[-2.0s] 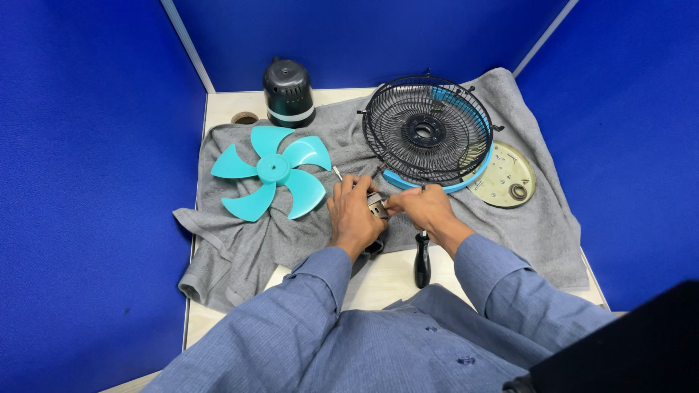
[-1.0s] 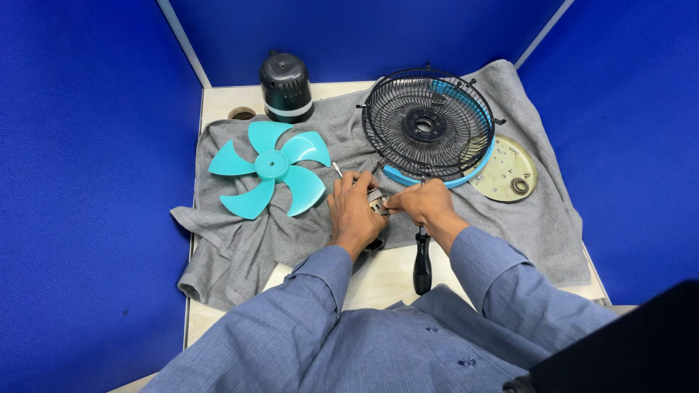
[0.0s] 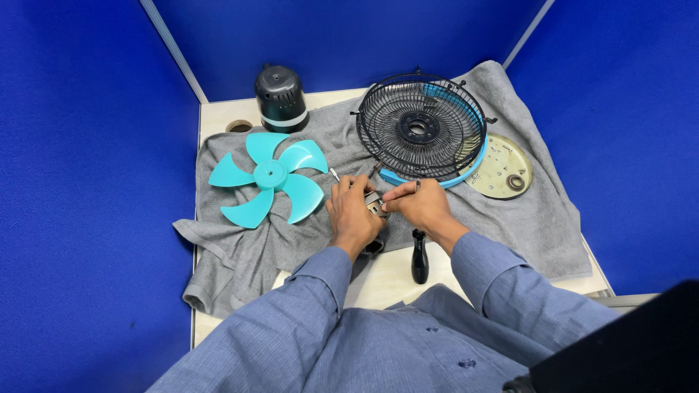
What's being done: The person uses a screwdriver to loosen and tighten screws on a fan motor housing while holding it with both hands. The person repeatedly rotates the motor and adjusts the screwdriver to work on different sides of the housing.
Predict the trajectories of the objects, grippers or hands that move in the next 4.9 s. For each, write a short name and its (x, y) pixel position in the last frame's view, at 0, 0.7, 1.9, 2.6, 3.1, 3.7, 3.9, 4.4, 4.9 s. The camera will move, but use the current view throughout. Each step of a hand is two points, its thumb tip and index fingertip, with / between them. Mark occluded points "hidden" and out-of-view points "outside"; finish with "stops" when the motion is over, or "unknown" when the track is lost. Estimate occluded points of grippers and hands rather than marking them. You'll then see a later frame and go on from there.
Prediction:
black-handled screwdriver: (418, 238) (439, 247) (441, 243) (428, 241) (439, 247) (436, 244) (430, 245) (417, 246) (419, 246)

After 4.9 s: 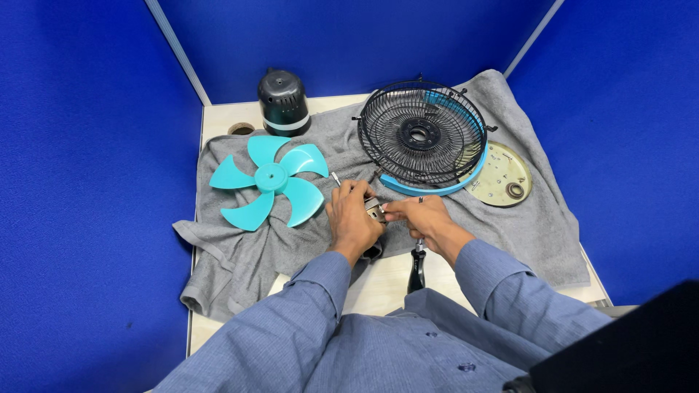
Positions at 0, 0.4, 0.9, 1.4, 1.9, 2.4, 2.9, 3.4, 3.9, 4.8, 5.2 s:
metal fan motor: (371, 209) (373, 209) (366, 209) (354, 211) stops
black-handled screwdriver: (419, 250) (422, 249) (443, 254) (436, 253) (427, 251) (427, 253) (428, 256) (420, 246) (414, 246) (420, 228) (420, 234)
left hand: (382, 225)/(372, 197) (380, 224)/(372, 196) (370, 219)/(366, 196) (361, 226)/(352, 199) (366, 222)/(351, 201) (364, 225)/(352, 202) stops
right hand: (387, 210)/(391, 213) (396, 206)/(396, 211) (406, 223)/(407, 222) (383, 221)/(382, 216) (373, 216)/(372, 209) (370, 217)/(368, 210) (370, 216)/(371, 213) (368, 219)/(372, 214) (366, 219)/(370, 215) (383, 193)/(381, 189) (377, 213)/(370, 204)

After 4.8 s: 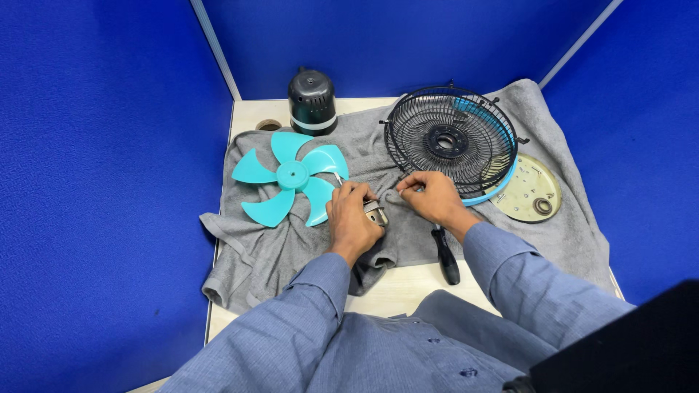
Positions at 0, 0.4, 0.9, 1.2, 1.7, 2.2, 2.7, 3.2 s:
black-handled screwdriver: (438, 233) (438, 238) (438, 246) (438, 250) (441, 256) hidden hidden hidden
right hand: (403, 195)/(402, 190) (395, 214)/(389, 205) (391, 215)/(391, 212) (392, 208)/(388, 205) (383, 213)/(385, 208) (380, 212)/(386, 211) (387, 215)/(388, 210) (386, 213)/(386, 210)

